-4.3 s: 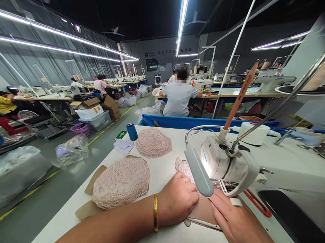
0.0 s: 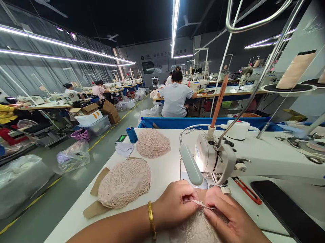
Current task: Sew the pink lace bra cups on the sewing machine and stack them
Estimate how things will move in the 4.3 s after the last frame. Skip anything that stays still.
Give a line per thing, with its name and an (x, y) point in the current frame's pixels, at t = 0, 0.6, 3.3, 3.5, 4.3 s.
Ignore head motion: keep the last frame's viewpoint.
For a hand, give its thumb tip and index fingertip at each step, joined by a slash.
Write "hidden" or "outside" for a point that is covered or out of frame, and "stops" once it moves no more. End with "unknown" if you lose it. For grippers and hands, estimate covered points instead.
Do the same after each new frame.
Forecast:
pink lace bra cup: (198, 223) (203, 228) (198, 240) (200, 232) (205, 221)
left hand: (199, 207)/(195, 208) (200, 211)/(199, 211) outside (203, 219)/(192, 220) (198, 202)/(193, 207)

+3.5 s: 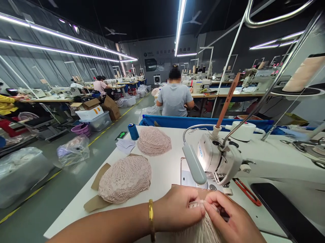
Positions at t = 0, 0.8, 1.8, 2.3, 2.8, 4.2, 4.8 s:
pink lace bra cup: (199, 228) (203, 217) (205, 210) (203, 205) (201, 189) (200, 192) (200, 193)
left hand: (203, 216)/(193, 217) (198, 200)/(193, 204) (203, 200)/(198, 192) (196, 215)/(192, 206) unknown
right hand: (208, 203)/(212, 218) (209, 199)/(199, 192) (210, 188)/(202, 182) (211, 220)/(204, 204) (213, 190)/(208, 188) (210, 192)/(207, 198) (209, 192)/(207, 199)

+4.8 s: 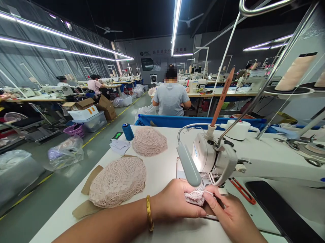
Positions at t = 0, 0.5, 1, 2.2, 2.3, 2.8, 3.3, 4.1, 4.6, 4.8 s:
pink lace bra cup: (196, 195) (199, 198) (199, 198) (198, 189) (200, 194) (200, 198) (199, 194) (201, 194) (191, 183) (188, 180)
left hand: (205, 216)/(195, 207) (196, 216)/(192, 218) (192, 209)/(191, 213) (197, 201)/(197, 203) (196, 207)/(195, 210) (192, 206)/(191, 210) (192, 196)/(190, 200) (190, 201)/(187, 204) unknown
right hand: (204, 193)/(203, 201) (203, 213)/(207, 221) (207, 206)/(207, 213) (207, 198)/(198, 199) (211, 207)/(200, 209) (215, 211)/(204, 211) (215, 205)/(200, 196) (214, 205)/(199, 201) (213, 201)/(198, 197) (212, 200)/(198, 190)

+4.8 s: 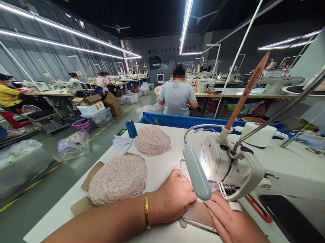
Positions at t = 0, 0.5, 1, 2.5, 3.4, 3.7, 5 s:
pink lace bra cup: (192, 185) (185, 171) (189, 213) (201, 217) (202, 212) (200, 207) (185, 175)
left hand: (193, 198)/(189, 204) (191, 192)/(190, 196) (195, 197)/(185, 193) (197, 206)/(192, 202) (197, 212)/(190, 208) (195, 203)/(191, 200) (194, 194)/(192, 194)
right hand: (218, 211)/(202, 197) (212, 207)/(202, 191) (217, 211)/(202, 200) (219, 212)/(206, 205) (222, 219)/(206, 213) (221, 214)/(203, 203) (221, 209)/(205, 199)

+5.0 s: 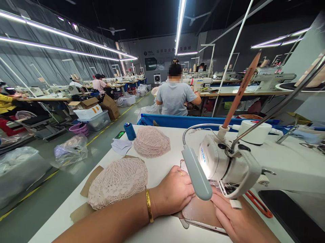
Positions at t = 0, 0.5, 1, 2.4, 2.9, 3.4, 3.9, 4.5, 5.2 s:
pink lace bra cup: (186, 175) (184, 175) (180, 205) (186, 221) (188, 223) (194, 223) (195, 223) (194, 226) (197, 220)
left hand: (195, 194)/(193, 194) (188, 189)/(183, 187) (182, 194)/(176, 196) (203, 207)/(201, 197) (199, 207)/(201, 211) (203, 207)/(202, 216) (204, 212)/(207, 213) (198, 201)/(200, 195) (200, 204)/(197, 207)
right hand: (222, 207)/(206, 198) (221, 207)/(206, 195) (193, 219)/(182, 207) (203, 206)/(200, 198) (206, 209)/(205, 216) (206, 206)/(204, 213) (208, 206)/(206, 216) (205, 200)/(207, 207) (212, 209)/(201, 201)

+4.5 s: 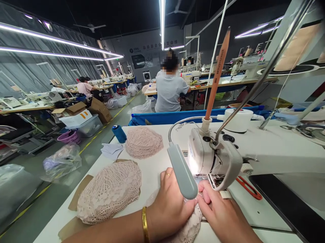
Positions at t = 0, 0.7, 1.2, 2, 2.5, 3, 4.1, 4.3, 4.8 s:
pink lace bra cup: (190, 222) (193, 215) (191, 215) (192, 205) (196, 199) (197, 190) (197, 204) (196, 202) (195, 198)
left hand: (192, 197)/(194, 191) (194, 200)/(192, 203) (193, 195)/(192, 196) (203, 227)/(186, 204) (190, 207)/(196, 206) (185, 189)/(191, 193) (195, 214)/(191, 218) (196, 210)/(191, 215) (193, 203)/(186, 208)
right hand: (200, 194)/(202, 200) (207, 201)/(196, 196) (206, 197)/(196, 184) (209, 200)/(198, 188) (204, 199)/(198, 202) (201, 190)/(200, 199) (208, 208)/(208, 217) (209, 207)/(202, 209) (211, 202)/(201, 203)

